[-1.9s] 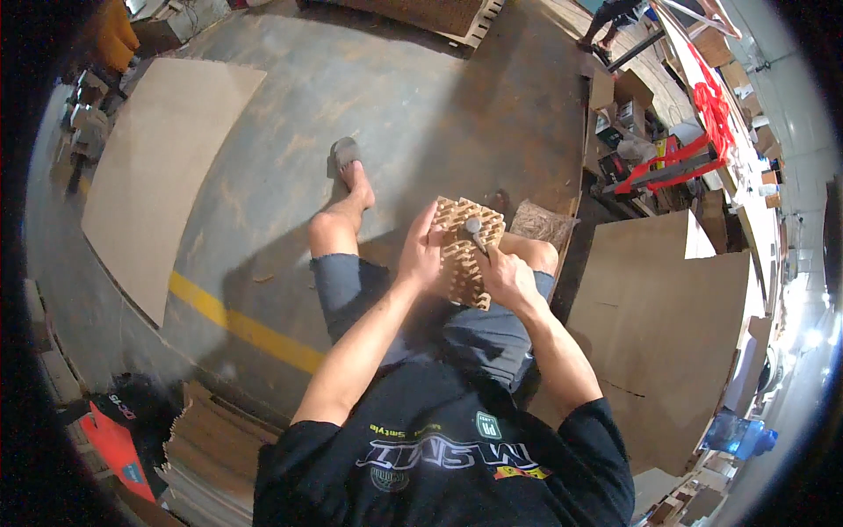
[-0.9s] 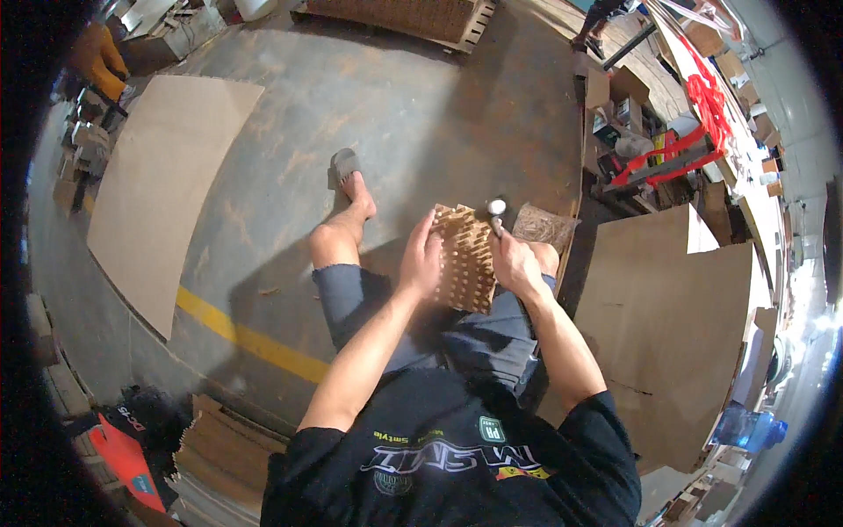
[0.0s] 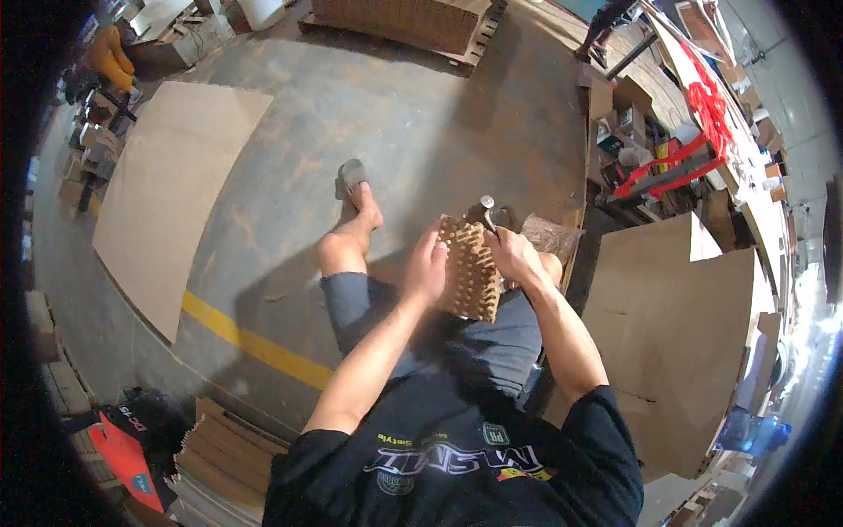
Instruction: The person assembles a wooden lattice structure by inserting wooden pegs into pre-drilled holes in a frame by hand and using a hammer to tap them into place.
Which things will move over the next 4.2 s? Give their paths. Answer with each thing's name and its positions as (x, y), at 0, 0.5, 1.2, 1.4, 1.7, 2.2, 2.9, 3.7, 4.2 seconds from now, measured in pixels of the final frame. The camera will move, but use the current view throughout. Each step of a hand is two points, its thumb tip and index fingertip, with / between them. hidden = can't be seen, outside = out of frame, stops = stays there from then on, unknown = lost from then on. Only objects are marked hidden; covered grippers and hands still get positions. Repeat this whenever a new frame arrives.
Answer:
small metal hammer: (489, 219) (500, 248) (486, 274) (489, 298) (468, 314) (456, 306) (463, 279) (460, 276) (466, 250)
left hand: (440, 244)/(437, 225) (443, 242)/(439, 222) (426, 248)/(427, 231) (429, 258)/(431, 237) (428, 258)/(435, 240) (430, 261)/(434, 243) (433, 254)/(440, 236) (433, 252)/(445, 237) (433, 256)/(446, 241)
right hand: (487, 235)/(492, 236) (496, 262)/(500, 263) (483, 288)/(488, 284) (482, 312)/(486, 308) (464, 328)/(471, 326) (457, 321)/(463, 316) (467, 292)/(471, 286) (463, 293)/(464, 289) (459, 273)/(462, 267)

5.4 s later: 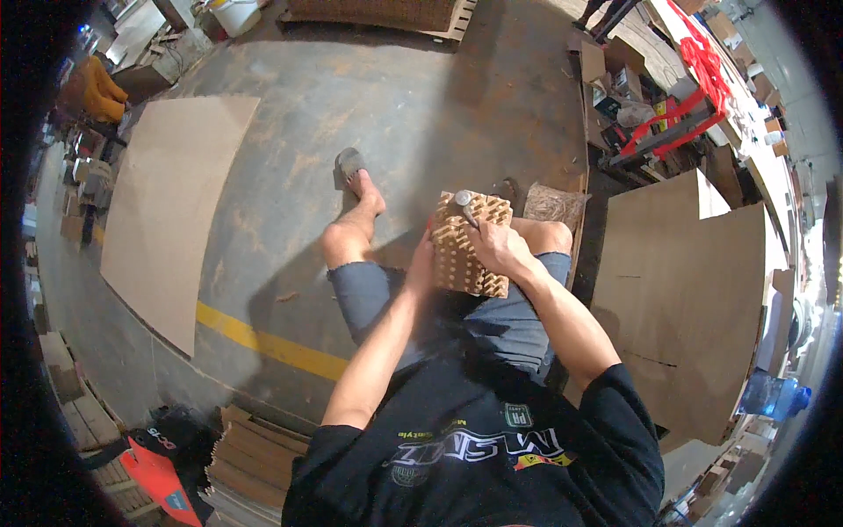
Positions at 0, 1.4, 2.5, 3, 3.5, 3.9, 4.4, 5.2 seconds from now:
small metal hammer: (469, 212) (465, 196) (456, 219) (476, 246) (470, 252) (501, 255) (565, 316) hidden
bundle of wooden slats with pegs: (470, 244) (471, 243) (472, 243) (473, 240) (470, 241) (442, 240) (456, 250) (449, 253)
left hand: (438, 234)/(449, 218) (439, 226)/(454, 217) (438, 228)/(454, 219) (435, 222)/(460, 220) (432, 230)/(449, 226) (408, 244)/(422, 240) (418, 235)/(414, 222) (419, 237)/(405, 220)
right hand: (471, 228)/(473, 225) (470, 214)/(473, 208) (462, 235)/(468, 236) (476, 262)/(480, 259) (473, 273)/(473, 265) (508, 271)/(505, 270) (553, 322)/(554, 324) (567, 294)/(572, 291)

